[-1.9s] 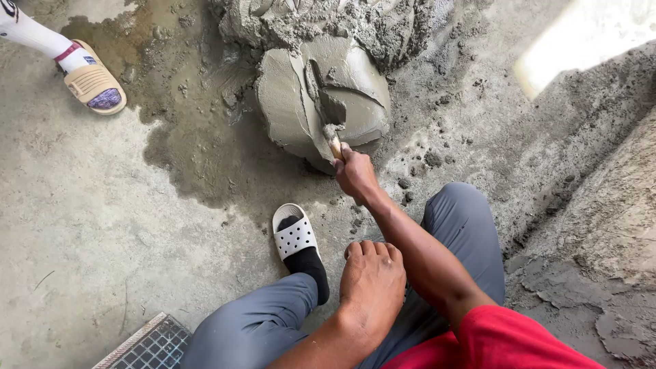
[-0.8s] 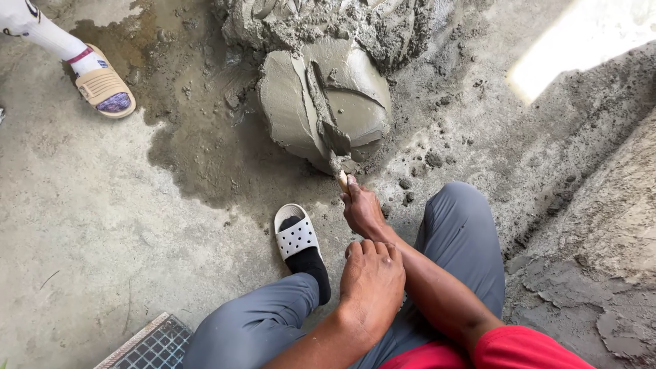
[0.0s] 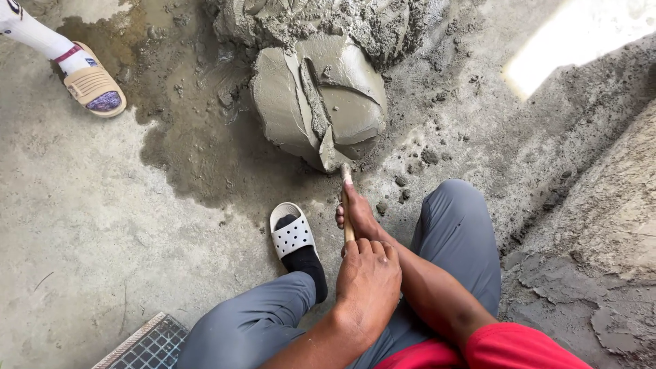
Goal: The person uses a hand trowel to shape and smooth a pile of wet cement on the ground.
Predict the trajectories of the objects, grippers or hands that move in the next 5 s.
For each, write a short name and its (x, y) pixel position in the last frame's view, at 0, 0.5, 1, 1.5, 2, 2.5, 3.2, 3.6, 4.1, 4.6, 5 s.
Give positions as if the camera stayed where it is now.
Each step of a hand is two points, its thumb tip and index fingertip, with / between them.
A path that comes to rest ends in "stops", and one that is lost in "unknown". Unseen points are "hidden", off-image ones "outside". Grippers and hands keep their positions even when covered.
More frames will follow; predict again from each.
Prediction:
wooden-handled hand trowel: (345, 172) (337, 166) (330, 147) (322, 124) (317, 96) (315, 97) (337, 126) (341, 117) (333, 116) (325, 141) (343, 138)
left hand: (384, 267)/(374, 252) (383, 268)/(372, 251) (382, 268)/(372, 248) (381, 265)/(373, 238) (382, 261)/(372, 234) (384, 264)/(374, 240) (381, 259)/(371, 235) (378, 265)/(369, 238) stops
right hand: (349, 183)/(340, 200) (342, 173)/(333, 190) (335, 150)/(322, 168) (326, 126)/(316, 144) (323, 94)/(311, 112) (317, 99)/(311, 119) (340, 130)/(334, 151) (349, 117)/(343, 138) (341, 115)/(335, 138) (329, 150)/(331, 170) (350, 140)/(344, 159)

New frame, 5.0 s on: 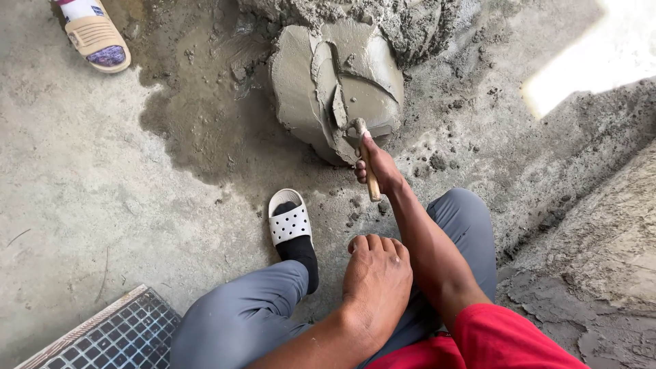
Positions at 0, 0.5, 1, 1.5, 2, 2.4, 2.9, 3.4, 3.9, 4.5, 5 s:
wooden-handled hand trowel: (362, 131) (342, 142) (356, 150) (336, 164) (352, 155) (328, 174) (342, 178) (402, 156) (378, 130) (378, 147) (394, 141)
left hand: (391, 268)/(381, 242) (392, 266)/(382, 243) (391, 265)/(381, 243) (391, 265)/(379, 247) (390, 267)/(381, 243) (388, 258)/(378, 240) (519, 366)/(547, 353) (380, 247)/(380, 241) (446, 261)/(451, 265) (434, 267)/(434, 252) (418, 249)/(411, 237)
right hand: (369, 135)/(359, 153) (345, 153)/(341, 170) (357, 160)/(352, 178) (336, 177)/(339, 192) (353, 165)/(349, 182) (329, 188)/(334, 202) (331, 197)/(332, 198) (404, 167)/(402, 181) (381, 144)/(391, 157) (376, 161)/(383, 168) (395, 156)/(410, 159)

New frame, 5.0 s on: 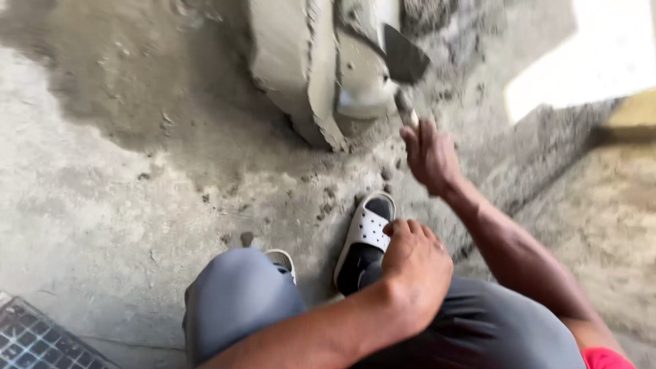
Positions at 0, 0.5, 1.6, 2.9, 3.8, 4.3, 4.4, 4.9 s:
wooden-handled hand trowel: (407, 109) (369, 139) (374, 134) (390, 103) (390, 92) stops
left hand: (424, 261)/(412, 242) (434, 258)/(424, 243) (433, 252)/(420, 236) (423, 254)/(415, 239) stops
right hand: (405, 129)/(416, 138) (361, 153)/(365, 165) (370, 146)/(371, 163) (389, 112)/(387, 132) (390, 97)/(388, 121) stops

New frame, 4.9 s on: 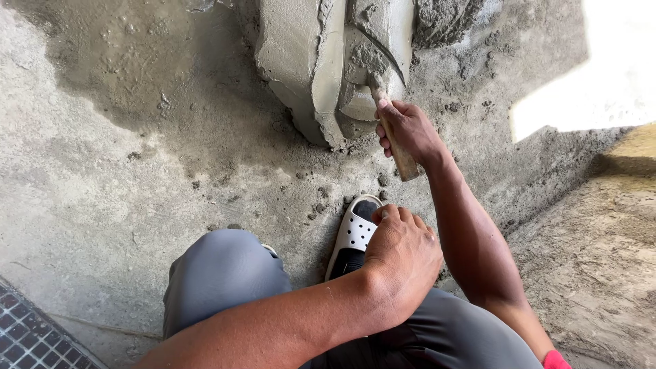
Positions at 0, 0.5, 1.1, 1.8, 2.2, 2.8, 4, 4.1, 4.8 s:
wooden-handled hand trowel: (379, 94) (393, 104) (410, 116) (412, 143) (394, 141) (349, 145) (384, 147) (389, 147) (360, 135)
right hand: (381, 102)/(378, 123) (398, 112)/(391, 130) (416, 129)/(407, 142) (421, 152)/(409, 167) (392, 167)/(383, 169) (342, 160)/(341, 174) (384, 158)/(376, 169) (389, 158)/(379, 171) (356, 144)/(355, 162)

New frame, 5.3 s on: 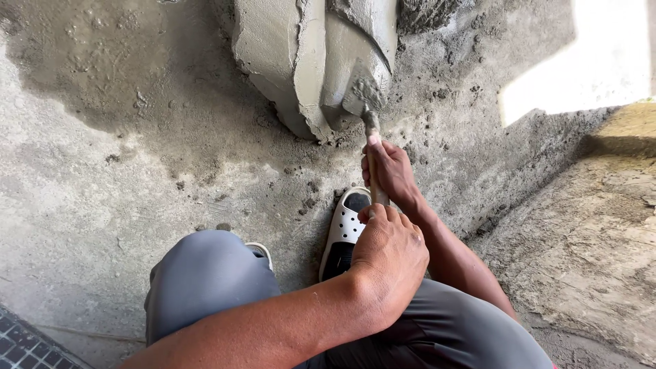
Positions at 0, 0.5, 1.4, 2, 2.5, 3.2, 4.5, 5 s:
wooden-handled hand trowel: (372, 129) (393, 147) (391, 119) (383, 135) (385, 144) (379, 129) (379, 143) (370, 145)
left hand: (397, 255)/(386, 233) (392, 256)/(383, 234) (390, 258)/(383, 235) (393, 253)/(383, 230) (390, 258)/(381, 233) (391, 253)/(381, 232) (381, 253)/(378, 229) (381, 251)/(376, 233)
right hand: (372, 140)/(364, 156) (391, 157)/(381, 174) (395, 130)/(415, 148) (383, 147)/(411, 155) (386, 156)/(411, 159) (379, 140)/(406, 156) (381, 151)/(402, 157) (384, 153)/(392, 157)

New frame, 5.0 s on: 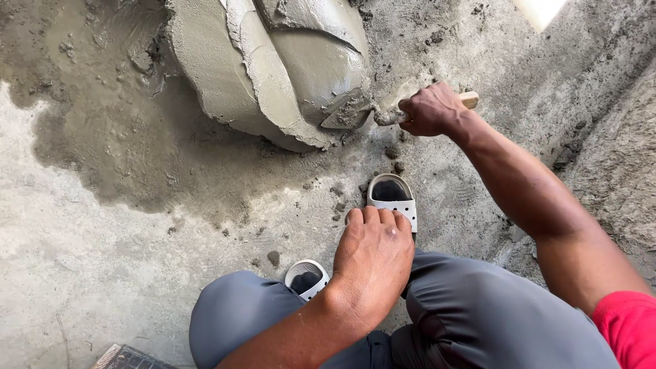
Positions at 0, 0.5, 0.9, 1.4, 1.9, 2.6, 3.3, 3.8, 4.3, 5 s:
wooden-handled hand trowel: (393, 116) (397, 116) (396, 115) (395, 120) (395, 124) (370, 143) (384, 136) (375, 140) (352, 148) (355, 161)
right hand: (412, 116)/(422, 117) (417, 114)/(426, 120) (410, 116)/(422, 121) (410, 120)/(420, 125) (408, 123)/(420, 130) (370, 156)/(388, 161) (381, 142)/(387, 163) (382, 128)/(368, 158) (341, 141)/(342, 156) (336, 179)/(338, 190)

